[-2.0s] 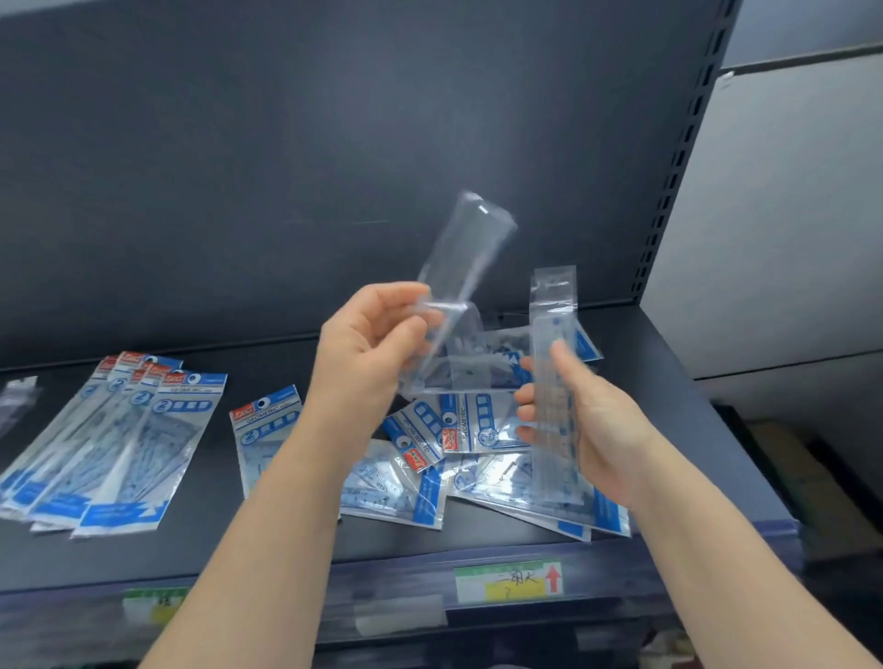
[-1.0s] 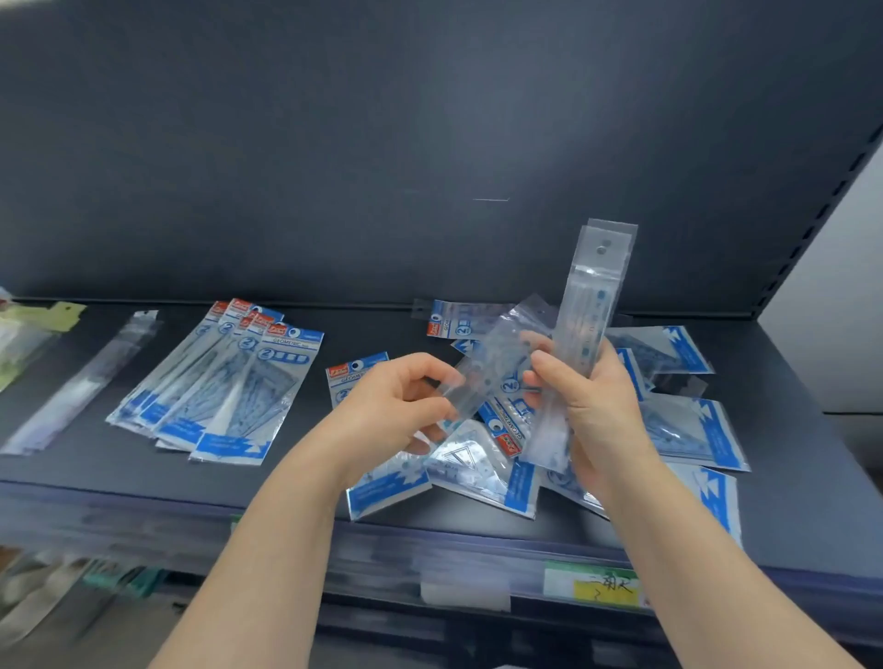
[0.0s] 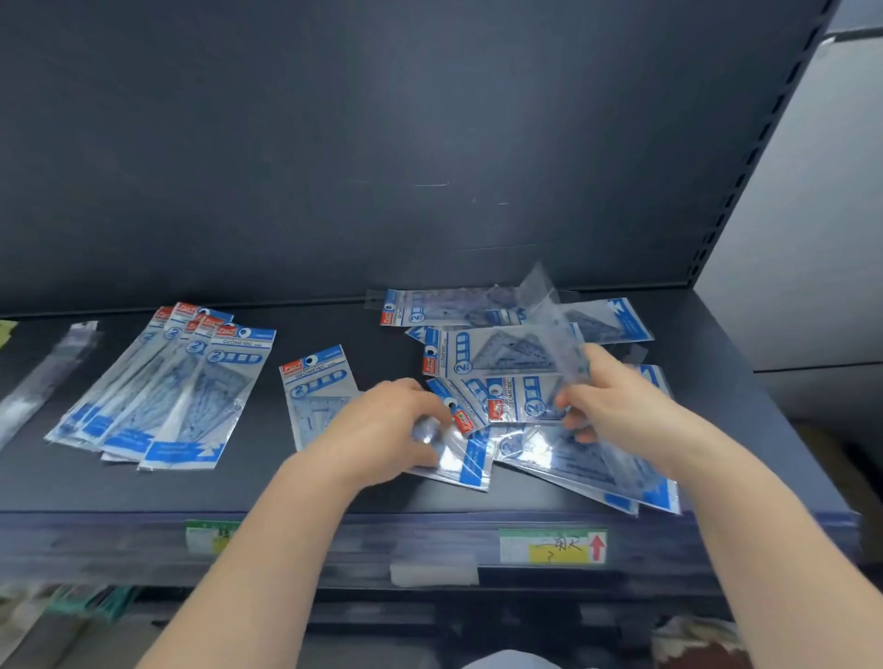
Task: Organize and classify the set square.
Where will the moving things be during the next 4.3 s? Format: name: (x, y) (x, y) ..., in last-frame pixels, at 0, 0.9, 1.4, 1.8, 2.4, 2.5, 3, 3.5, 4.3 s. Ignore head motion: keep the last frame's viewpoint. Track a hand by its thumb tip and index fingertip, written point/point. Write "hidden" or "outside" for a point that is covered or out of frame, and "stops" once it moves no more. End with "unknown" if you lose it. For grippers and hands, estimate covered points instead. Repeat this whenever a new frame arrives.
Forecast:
bunch of clear sleeved rulers: (573, 366) (271, 325) (181, 352) (22, 395) (15, 404) stops
blue set square packet: (323, 403) (323, 403) (323, 403) (323, 403) (321, 428) (332, 427) (378, 426) stops
blue set square packet: (497, 352) (497, 352) (497, 352) (497, 352) (497, 352) (497, 352) (497, 352) (505, 350) (527, 383)
left hand: (437, 459)/(454, 432) (269, 364)/(266, 389) (175, 387)/(157, 398) (19, 409)/outside (254, 363)/(252, 344) (302, 393)/(304, 364) (422, 378)/(417, 345) (463, 312)/(458, 299) (494, 309)/(482, 309)
right hand: (564, 392)/(551, 371) (281, 343)/(285, 325) (235, 402)/(237, 390) (115, 419)/(114, 415) (301, 385)/(298, 360) (364, 384)/(364, 355) (497, 389)/(492, 362) (529, 368)/(521, 341) (540, 381)/(539, 373)

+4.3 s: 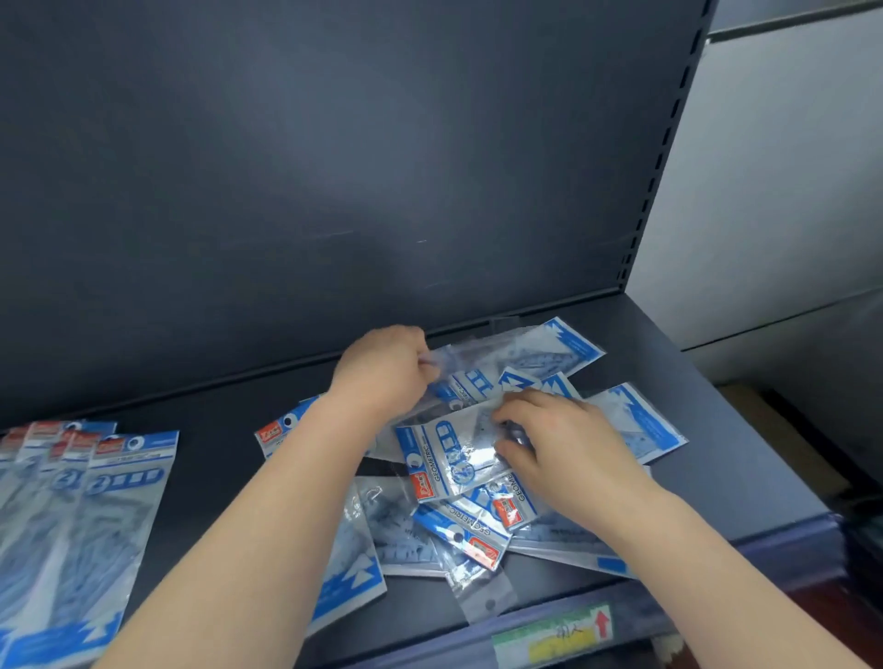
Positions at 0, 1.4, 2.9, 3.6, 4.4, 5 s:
small bunch of clear sleeved rulers: hidden (554, 404) (550, 372) (380, 427) outside outside
clear sleeved ruler: hidden hidden (481, 418) (195, 409) outside hidden
left hand: (434, 358)/(420, 361) (374, 388)/(396, 378) (417, 409)/(409, 419) (212, 439)/(227, 426) outside outside
right hand: (500, 435)/(496, 423) (547, 404)/(545, 379) (536, 388)/(541, 361) (356, 432)/(343, 421) outside outside

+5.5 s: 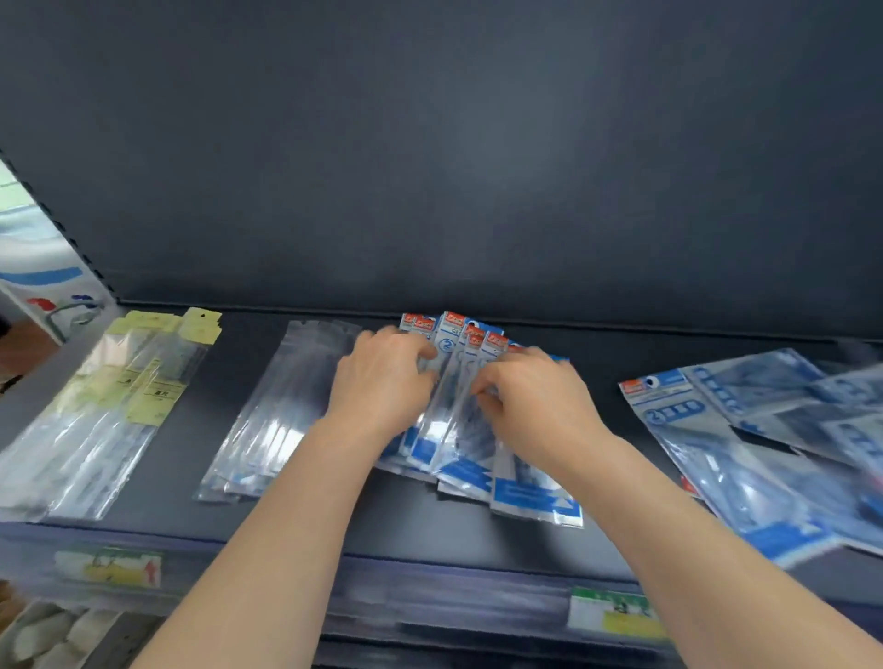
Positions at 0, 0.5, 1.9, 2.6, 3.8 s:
blue set square packet: (717, 462) (718, 473) (741, 429) stops
blue set square packet: outside outside (840, 405) outside outside
left hand: (431, 365)/(434, 345) (705, 426)/(693, 382) (737, 392)/(730, 376) outside/(874, 404) (873, 369)/outside
right hand: (487, 388)/(475, 390) (790, 425)/(762, 421) outside outside outside

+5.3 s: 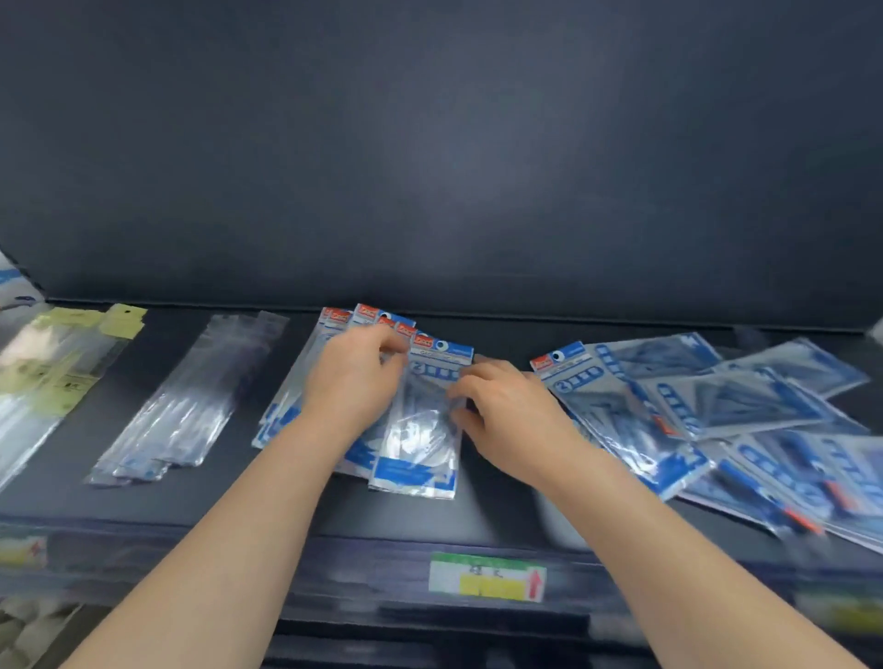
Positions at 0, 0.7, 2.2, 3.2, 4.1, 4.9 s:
blue set square packet: (786, 476) (786, 476) (786, 476) (786, 476) (786, 476) (810, 479)
blue set square packet: hidden outside (815, 415) (591, 376) (468, 408) (459, 409)
blue set square packet: (731, 403) (781, 396) (721, 391) (486, 369) (398, 413) (398, 413)
left hand: (398, 354)/(407, 347) (757, 416)/(731, 383) (680, 353)/(658, 354) (474, 367)/(464, 354) (504, 378)/(509, 367) (650, 433)/(573, 358)
right hand: (456, 406)/(448, 397) (859, 440)/(820, 427) (794, 389)/(783, 387) (583, 355)/(575, 343) (572, 424)/(569, 399) (749, 433)/(738, 414)

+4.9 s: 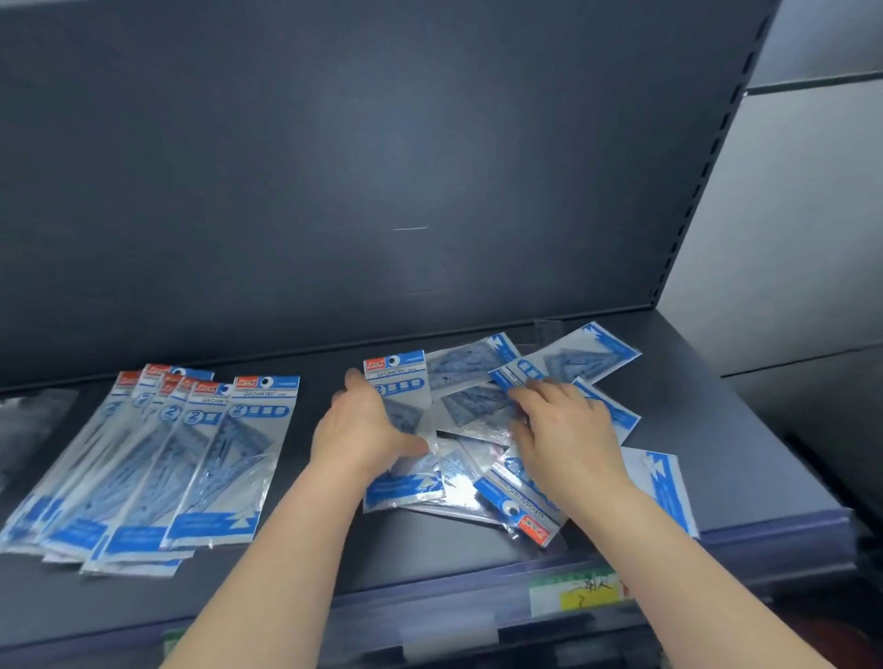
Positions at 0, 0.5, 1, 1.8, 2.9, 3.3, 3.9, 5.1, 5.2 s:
blue set square packet: (400, 428) (413, 429) (411, 412) (244, 460) (153, 470) (153, 470) hidden hidden hidden
blue set square packet: (448, 486) (448, 486) (448, 486) (448, 486) (448, 486) (448, 486) (430, 482) (217, 448) (202, 454)
blue set square packet: (552, 469) (552, 481) (587, 460) (343, 425) (224, 455) (224, 455) (224, 455) hidden hidden
blue set square packet: (462, 363) (462, 363) (462, 363) (462, 363) (446, 370) (438, 342) (460, 376) (296, 424) (278, 444)
left hand: (429, 448)/(362, 384) (434, 439)/(385, 421) (414, 410)/(382, 405) (233, 470)/(187, 404) (377, 390)/(339, 372) (377, 350)/(386, 355) (373, 448)/(331, 442) (228, 445)/(186, 422) (198, 433)/(184, 413)
right hand: (518, 431)/(513, 412) (540, 449)/(510, 417) (549, 468)/(565, 424) (344, 380)/(337, 370) (456, 424)/(458, 387) (490, 410)/(484, 361) (475, 371)/(465, 371) (286, 425)/(313, 392) (274, 442)/(309, 377)

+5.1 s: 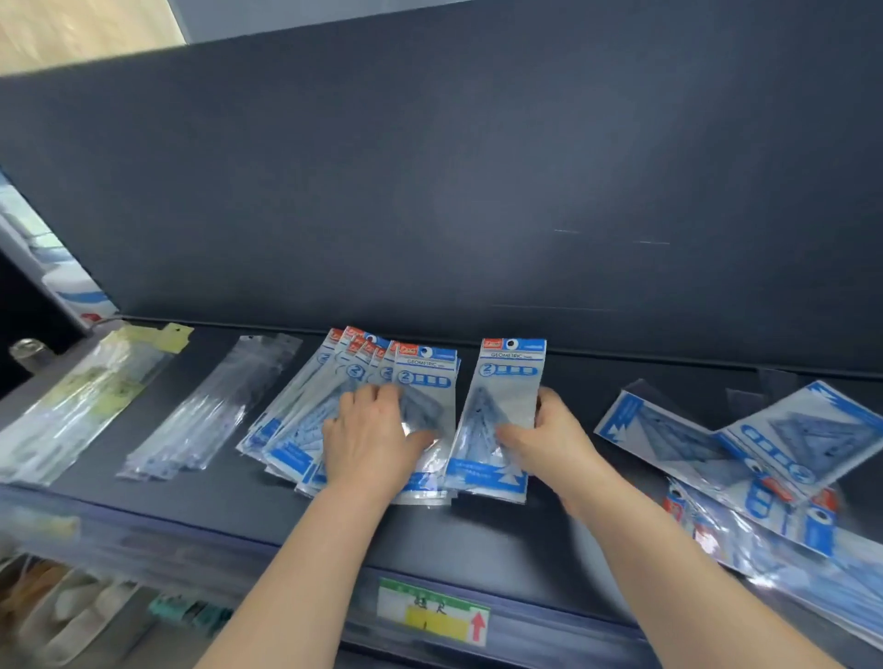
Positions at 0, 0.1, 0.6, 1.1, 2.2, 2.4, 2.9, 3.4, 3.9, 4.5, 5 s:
blue set square packet: (497, 418) (472, 432) stops
blue set square packet: (800, 441) (800, 441) (800, 441) (790, 442) (823, 415) (759, 432) (596, 439) (483, 434) (495, 425) stops
blue set square packet: (704, 462) (704, 462) (695, 460) (684, 455) (675, 438) (606, 432) (483, 448) (442, 439) hidden hidden hidden
clear sleeved ruler: hidden hidden hidden hidden hidden hidden hidden (677, 473) (741, 520) (609, 442) (660, 413)
clear sleeved ruler: hidden hidden hidden hidden hidden hidden hidden (683, 446) (683, 446) (677, 440) (683, 416)
left hand: (432, 421)/(396, 389) (411, 403)/(397, 381) (583, 415)/(586, 401) (799, 465)/(745, 416) (669, 422)/(659, 416) (588, 402)/(578, 410) (498, 495)/(472, 412) (459, 392)/(474, 379) (712, 507)/(742, 486) (626, 435)/(599, 393) (636, 413)/(632, 424)
right hand: (494, 418)/(515, 391) (474, 429)/(509, 374) (655, 451)/(647, 434) (875, 527)/(832, 496) (854, 409)/(829, 415) (778, 413)/(758, 410) (603, 430)/(603, 398) (532, 447)/(510, 434) (856, 503)/(805, 467) (684, 460)/(697, 419) (725, 424)/(708, 436)

